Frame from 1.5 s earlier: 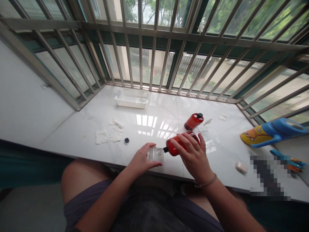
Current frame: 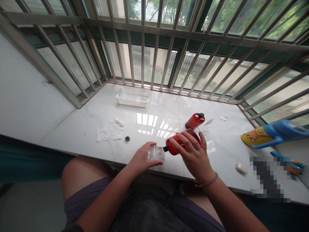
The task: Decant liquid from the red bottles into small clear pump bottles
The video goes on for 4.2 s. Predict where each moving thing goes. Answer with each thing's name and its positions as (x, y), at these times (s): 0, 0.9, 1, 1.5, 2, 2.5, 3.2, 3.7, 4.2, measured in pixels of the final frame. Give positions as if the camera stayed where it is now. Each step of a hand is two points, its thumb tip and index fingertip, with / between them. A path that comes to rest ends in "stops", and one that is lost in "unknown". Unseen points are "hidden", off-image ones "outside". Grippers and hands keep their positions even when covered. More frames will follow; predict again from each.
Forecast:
red bottle: (182, 142) (181, 141) (181, 141) (181, 142) (178, 143) (176, 147) (180, 151) stops
left hand: (162, 164)/(157, 145) (162, 164)/(157, 145) (162, 164)/(157, 145) (162, 164)/(157, 146) (162, 164)/(157, 145) (161, 164)/(156, 146) (157, 160)/(153, 144) (135, 140)/(133, 132) (138, 137)/(135, 133)
right hand: (182, 146)/(170, 139) (180, 145)/(169, 139) (180, 145)/(169, 139) (180, 146)/(168, 139) (178, 147)/(167, 141) (178, 150)/(172, 140) (172, 155)/(184, 143) (170, 156)/(181, 144) (180, 157)/(195, 144)

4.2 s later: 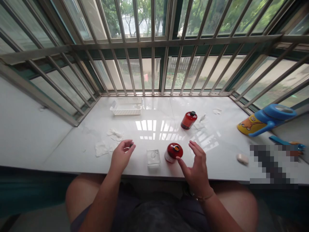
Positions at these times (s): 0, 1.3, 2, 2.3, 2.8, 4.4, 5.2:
red bottle: (174, 153) (175, 150) (175, 151) (175, 151) (176, 152) (205, 151) (205, 151)
black bottle cap: (129, 145) (176, 148) (178, 149) (177, 149) (178, 150) (214, 145) (214, 145)
white pump top: (117, 135) (117, 135) (117, 135) (117, 135) (117, 135) (140, 141) (155, 155)
left hand: (135, 145)/(132, 142) (177, 159)/(177, 139) (179, 161)/(176, 139) (179, 161)/(177, 139) (180, 161)/(176, 141) (138, 143)/(138, 140) (151, 157)/(152, 152)
right hand: (177, 159)/(188, 144) (178, 152)/(175, 144) (184, 155)/(187, 148) (182, 156)/(187, 147) (177, 157)/(184, 147) (211, 159)/(226, 154) (163, 165)/(162, 156)

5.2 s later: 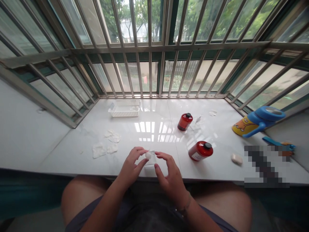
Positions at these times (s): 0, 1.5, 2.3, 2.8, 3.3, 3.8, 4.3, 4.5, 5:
left hand: (146, 158)/(148, 153) (150, 165)/(148, 150) (152, 166)/(148, 150) (152, 166)/(148, 150) (152, 165)/(148, 150) (151, 165)/(148, 151) (150, 165)/(148, 151) (150, 165)/(148, 150) (152, 163)/(149, 149)
right hand: (158, 166)/(157, 157) (152, 166)/(157, 152) (159, 168)/(162, 157) (157, 170)/(159, 155) (155, 172)/(148, 160) (152, 174)/(145, 162) (151, 162)/(154, 149) (151, 164)/(155, 151) (161, 166)/(161, 157)

